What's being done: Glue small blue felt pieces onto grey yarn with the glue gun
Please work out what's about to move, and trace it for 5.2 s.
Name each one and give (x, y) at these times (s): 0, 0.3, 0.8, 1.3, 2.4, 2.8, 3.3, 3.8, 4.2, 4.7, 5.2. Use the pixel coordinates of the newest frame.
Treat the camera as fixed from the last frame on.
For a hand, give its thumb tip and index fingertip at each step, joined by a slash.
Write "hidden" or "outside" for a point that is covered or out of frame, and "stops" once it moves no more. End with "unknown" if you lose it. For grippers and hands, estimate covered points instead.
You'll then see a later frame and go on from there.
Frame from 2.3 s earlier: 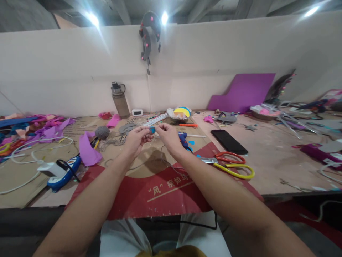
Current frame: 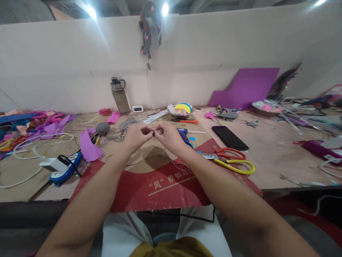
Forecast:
grey yarn with blue felt tip: (153, 133) (151, 130) (139, 123) (129, 118) (140, 123) (141, 125) (140, 124) (139, 123) (138, 123) (146, 124) (146, 123)
blue hot glue gun: (183, 134) (183, 134) (183, 134) (183, 134) (161, 123) (159, 124) (160, 125) (160, 124) (169, 122) (176, 128) (182, 134)
left hand: (152, 133)/(154, 133) (148, 129)/(149, 130) (138, 120)/(137, 121) (126, 117)/(126, 118) (138, 122)/(136, 126) (140, 123)/(138, 126) (138, 123)/(138, 125) (138, 123)/(137, 125) (136, 122)/(134, 125) (146, 125)/(147, 124) (144, 123)/(144, 123)
right hand: (156, 132)/(156, 133) (155, 131)/(155, 131) (153, 132)/(153, 136) (154, 148)/(153, 151) (162, 135)/(159, 129) (162, 136)/(158, 129) (162, 136)/(158, 128) (162, 136)/(159, 129) (167, 133)/(166, 127) (166, 126)/(168, 124) (149, 126)/(152, 125)

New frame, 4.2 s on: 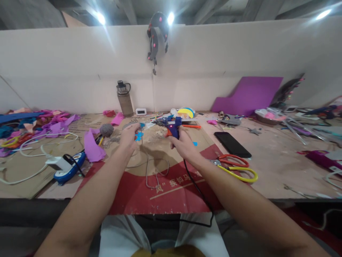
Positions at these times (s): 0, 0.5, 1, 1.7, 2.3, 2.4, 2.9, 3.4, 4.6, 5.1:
grey yarn with blue felt tip: (142, 126) (150, 127) (150, 126) (152, 128) (153, 129) (153, 129) (157, 130) (155, 133) (158, 134) (143, 125)
blue hot glue gun: (173, 126) (179, 132) (185, 139) stops
left hand: (140, 124)/(138, 128) (150, 128)/(151, 127) (148, 126)/(148, 126) (150, 126)/(150, 127) (152, 127)/(151, 128) (152, 127)/(151, 129) (153, 129)/(154, 127) (154, 132)/(155, 133) (157, 134)/(157, 136) (142, 124)/(142, 125)
right hand: (170, 137)/(169, 131) (169, 130)/(172, 128) (153, 130)/(156, 128) (156, 127)/(157, 130) (157, 127)/(159, 130) (157, 127)/(158, 128) (162, 128)/(162, 132) (158, 131)/(159, 132) (161, 133)/(161, 135) (149, 142)/(147, 146)

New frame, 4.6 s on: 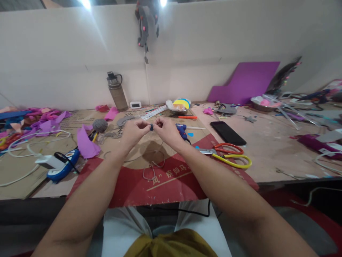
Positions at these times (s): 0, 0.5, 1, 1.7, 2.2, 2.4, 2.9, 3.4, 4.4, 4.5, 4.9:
grey yarn with blue felt tip: (152, 127) (136, 119) (130, 117) (139, 120) (140, 119) (140, 119) (142, 120) (140, 121) (141, 121) (142, 121) (144, 121)
scissors with red and yellow handles: (223, 153) (223, 153) (223, 153) (223, 153) (223, 153) (223, 153) (223, 153) (223, 153) (235, 151) (228, 149) (185, 138)
left hand: (151, 127)/(151, 128) (135, 117)/(135, 119) (130, 114)/(129, 116) (136, 117)/(137, 118) (139, 117)/(137, 118) (139, 117)/(137, 118) (141, 117)/(140, 119) (141, 120)/(141, 121) (140, 118)/(139, 121) (142, 119)/(141, 122) (145, 119)/(143, 123)
right hand: (155, 125)/(155, 128) (143, 135)/(141, 140) (130, 184)/(133, 187) (145, 123)/(144, 128) (139, 131)/(139, 140) (138, 133)/(138, 142) (148, 125)/(147, 125) (157, 153)/(157, 153) (233, 152)/(224, 143) unknown

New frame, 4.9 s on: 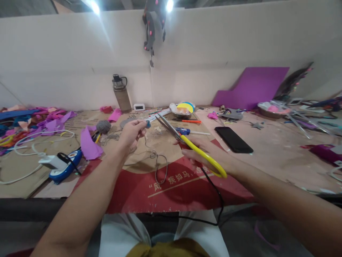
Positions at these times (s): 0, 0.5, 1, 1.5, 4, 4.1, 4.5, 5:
scissors with red and yellow handles: (190, 145) (183, 144) (181, 144) (181, 143) (224, 160) (227, 159) stops
right hand: (182, 152)/(175, 146) (176, 150)/(173, 148) (176, 151)/(172, 149) (176, 151)/(172, 147) (229, 161)/(225, 156) unknown

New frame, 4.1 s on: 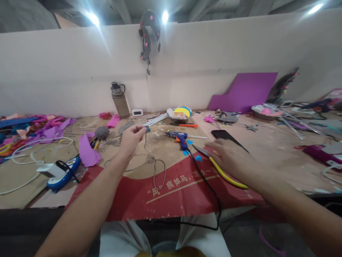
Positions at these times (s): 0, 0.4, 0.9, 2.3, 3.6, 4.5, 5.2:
grey yarn with blue felt tip: (148, 129) (149, 130) (143, 126) (142, 127) (143, 128) (140, 127) (144, 129)
blue hot glue gun: (181, 138) (181, 138) (181, 138) (163, 126) (162, 129) (169, 126) (175, 140)
left hand: (147, 128)/(146, 129) (148, 130)/(147, 131) (142, 125)/(142, 126) (141, 126)/(140, 127) (143, 126)/(141, 127) (139, 126)/(138, 128) (143, 128)/(143, 128)

